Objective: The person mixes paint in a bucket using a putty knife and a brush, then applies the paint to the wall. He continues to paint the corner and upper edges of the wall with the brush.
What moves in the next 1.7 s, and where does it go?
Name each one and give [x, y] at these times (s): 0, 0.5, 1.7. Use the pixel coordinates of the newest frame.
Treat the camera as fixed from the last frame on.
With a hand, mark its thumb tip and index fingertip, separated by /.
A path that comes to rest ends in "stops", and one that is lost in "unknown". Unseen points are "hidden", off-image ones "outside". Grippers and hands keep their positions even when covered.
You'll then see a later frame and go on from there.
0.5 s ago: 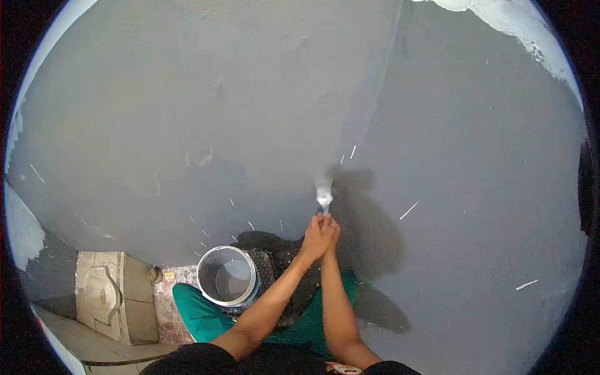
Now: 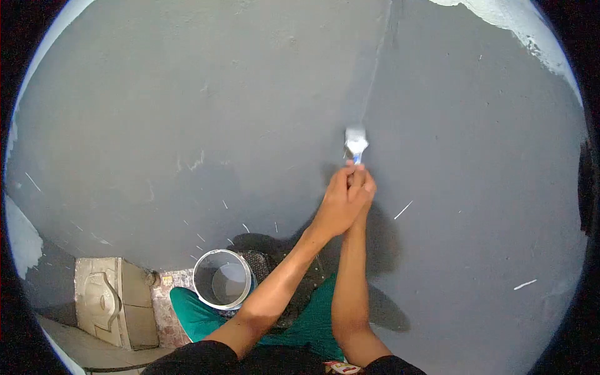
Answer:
paintbrush with blue handle: [356, 147] [326, 208] [341, 178]
left hand: [369, 186]/[355, 170] [335, 224]/[326, 221] [350, 198]/[341, 192]
right hand: [354, 166]/[345, 169] [326, 217]/[322, 222] [338, 191]/[331, 196]

